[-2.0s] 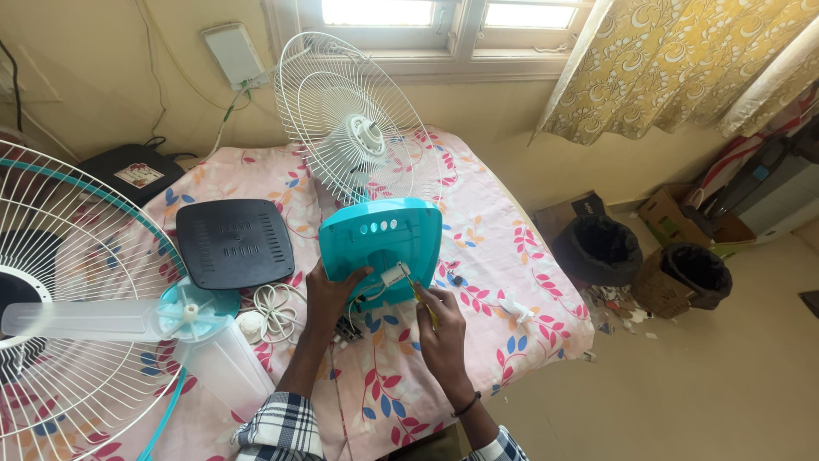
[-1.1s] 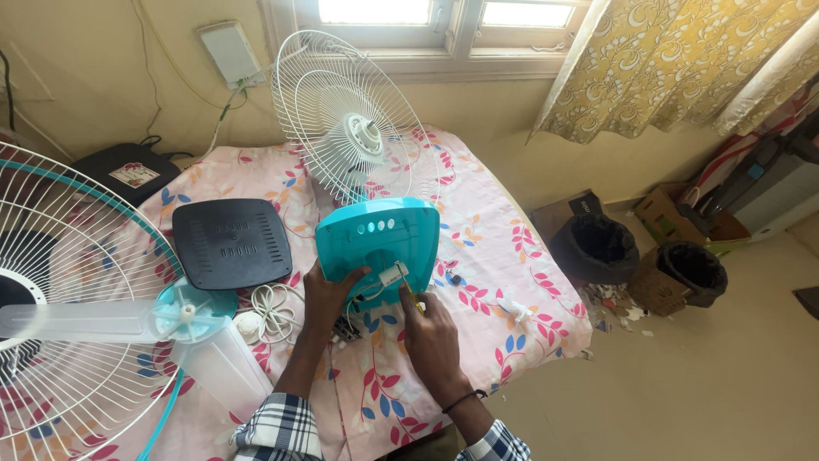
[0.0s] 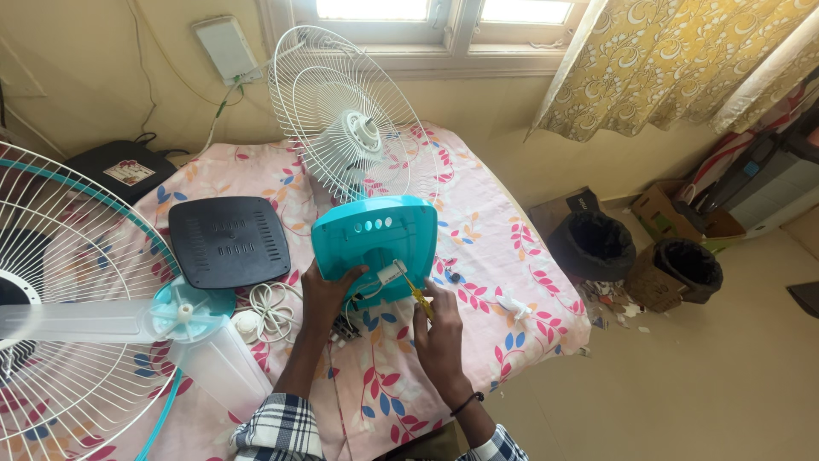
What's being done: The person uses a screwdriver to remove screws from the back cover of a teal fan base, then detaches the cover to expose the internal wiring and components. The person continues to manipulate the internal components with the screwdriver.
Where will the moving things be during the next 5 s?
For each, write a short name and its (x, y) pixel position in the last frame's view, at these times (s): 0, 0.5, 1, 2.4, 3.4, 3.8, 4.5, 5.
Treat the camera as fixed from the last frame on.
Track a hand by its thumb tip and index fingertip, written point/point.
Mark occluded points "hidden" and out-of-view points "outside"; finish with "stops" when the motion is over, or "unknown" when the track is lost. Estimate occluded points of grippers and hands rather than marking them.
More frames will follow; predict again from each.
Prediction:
right hand: (419, 304)/(425, 280) (416, 301)/(416, 280) (423, 302)/(428, 278) (421, 307)/(417, 289) (416, 309)/(416, 287) (427, 305)/(418, 293) (427, 304)/(414, 296) (422, 301)/(424, 292)

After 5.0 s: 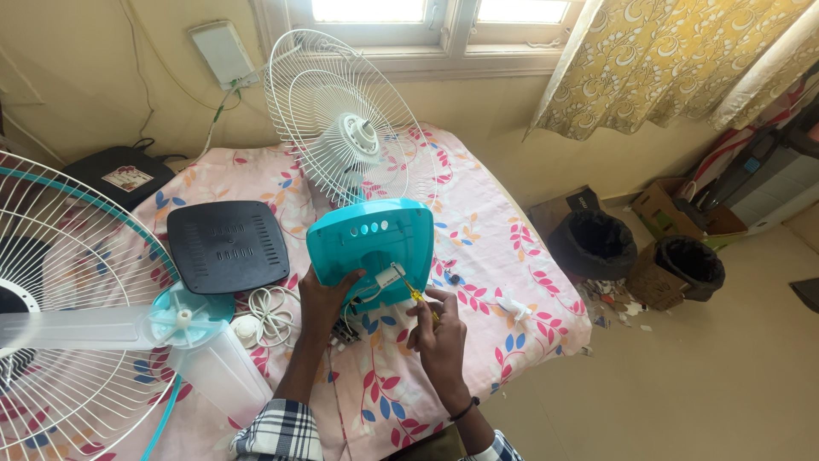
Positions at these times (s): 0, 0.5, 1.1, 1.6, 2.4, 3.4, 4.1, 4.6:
yellow screwdriver: (415, 295) (413, 297) (410, 290) (409, 290) (417, 306) (450, 277) (448, 290) (448, 290)
right hand: (421, 303)/(423, 294) (419, 321)/(411, 300) (419, 313)/(416, 293) (413, 317)/(410, 293) (415, 316)/(415, 294) (449, 288)/(460, 278) (403, 335)/(405, 331) (419, 323)/(420, 318)

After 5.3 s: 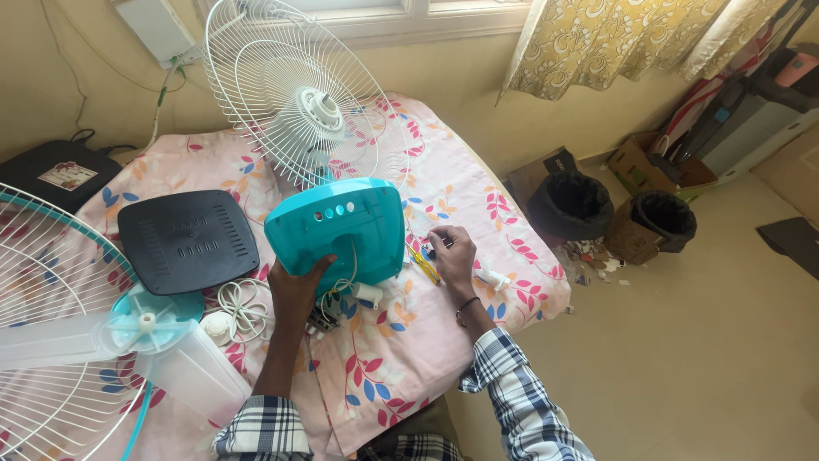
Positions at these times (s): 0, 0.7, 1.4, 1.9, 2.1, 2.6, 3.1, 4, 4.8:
white capacitor with wires: (369, 293) (369, 293) (358, 310) hidden hidden hidden hidden (349, 313) (349, 313)
left hand: (333, 256)/(312, 245) (329, 257)/(312, 245) (353, 302)/(341, 289) (367, 274)/(357, 280) (361, 279)/(358, 281) (347, 288)/(345, 285) (362, 297)/(351, 285) (315, 282)/(285, 259) (312, 269)/(309, 272)
right hand: (430, 234)/(431, 232) (435, 232)/(434, 230) (402, 258)/(410, 264) (394, 262)/(405, 257) (395, 263)/(405, 260) (394, 263)/(407, 260) (394, 264)/(408, 263) (411, 252)/(409, 251) (413, 233)/(416, 216)

